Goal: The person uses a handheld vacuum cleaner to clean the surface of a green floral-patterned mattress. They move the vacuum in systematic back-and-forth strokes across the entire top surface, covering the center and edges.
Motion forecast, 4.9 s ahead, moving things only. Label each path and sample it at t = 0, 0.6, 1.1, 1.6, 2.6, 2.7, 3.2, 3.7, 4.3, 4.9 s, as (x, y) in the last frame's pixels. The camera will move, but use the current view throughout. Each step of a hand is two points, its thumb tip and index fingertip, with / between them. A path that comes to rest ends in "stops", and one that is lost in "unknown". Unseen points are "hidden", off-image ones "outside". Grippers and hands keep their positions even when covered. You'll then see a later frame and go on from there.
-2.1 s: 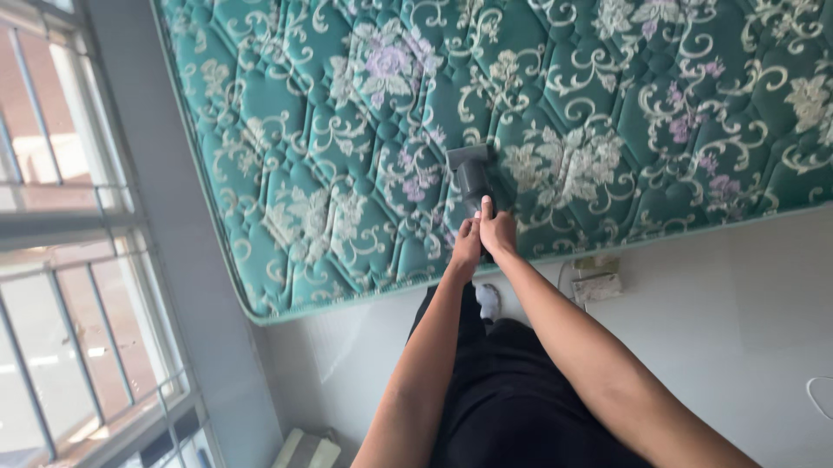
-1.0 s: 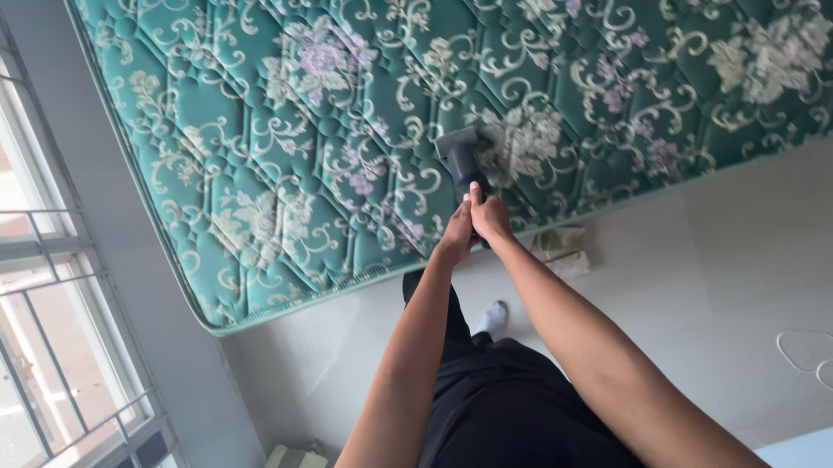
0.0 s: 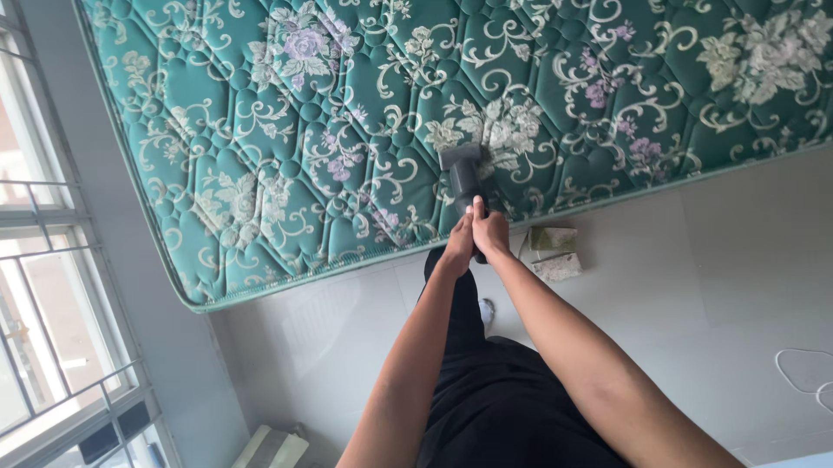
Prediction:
dark gray handheld vacuum cleaner: (466, 181) (432, 62) (452, 122) (499, 227) (502, 75) (493, 45) (485, 17) (520, 159) (594, 212) (563, 73)
left hand: (468, 214)/(480, 213) (433, 97)/(445, 100) (453, 153)/(469, 157) (502, 251)/(517, 255) (502, 113)/(515, 120) (494, 84)/(508, 92) (491, 53)/(503, 61) (522, 198)/(532, 202) (590, 242)/(599, 242) (564, 112)/(575, 119)
right hand: (476, 198)/(479, 221) (438, 74)/(447, 112) (460, 135)/(466, 165) (514, 245)/(511, 265) (510, 90)/(512, 122) (503, 61)/(506, 95) (498, 25)/(502, 68) (527, 177)/(530, 202) (614, 233)/(607, 252) (578, 85)/(577, 119)

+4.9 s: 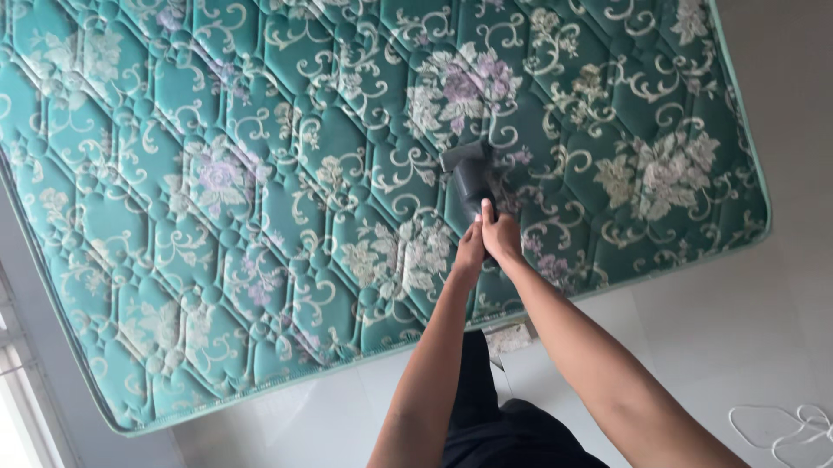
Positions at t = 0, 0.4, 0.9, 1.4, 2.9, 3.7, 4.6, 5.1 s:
dark gray handheld vacuum cleaner: (474, 183) (463, 146) (501, 274) (572, 330) (505, 89) (637, 255) (610, 177) (591, 92)
left hand: (477, 221)/(492, 223) (466, 187)/(481, 191) (502, 307)/(511, 303) (574, 352)/(580, 346) (511, 126)/(520, 123) (645, 290)/(651, 287) (621, 214)/(610, 206) (596, 126)/(596, 126)
right hand: (484, 202)/(491, 225) (474, 163)/(479, 192) (508, 292)/(514, 311) (590, 361)/(584, 362) (517, 106)/(521, 123) (647, 272)/(642, 287) (633, 198)/(620, 210) (611, 110)/(598, 127)

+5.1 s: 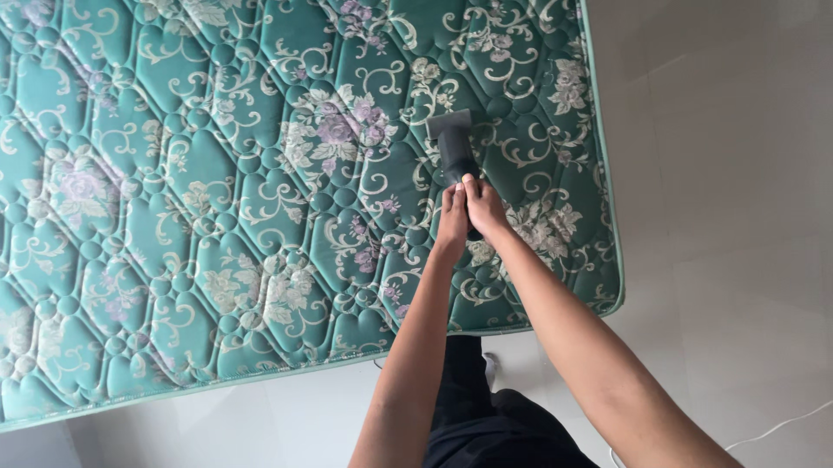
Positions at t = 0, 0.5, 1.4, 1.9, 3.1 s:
dark gray handheld vacuum cleaner: (457, 155) (497, 263) (545, 279) (524, 164) (551, 287)
left hand: (459, 189)/(466, 186) (499, 288)/(506, 279) (542, 305)/(547, 298) (527, 198)/(535, 198) (555, 319)/(555, 309)
right hand: (467, 177)/(463, 189) (509, 286)/(501, 292) (554, 306)/(545, 309) (534, 189)/(530, 203) (564, 310)/(549, 318)

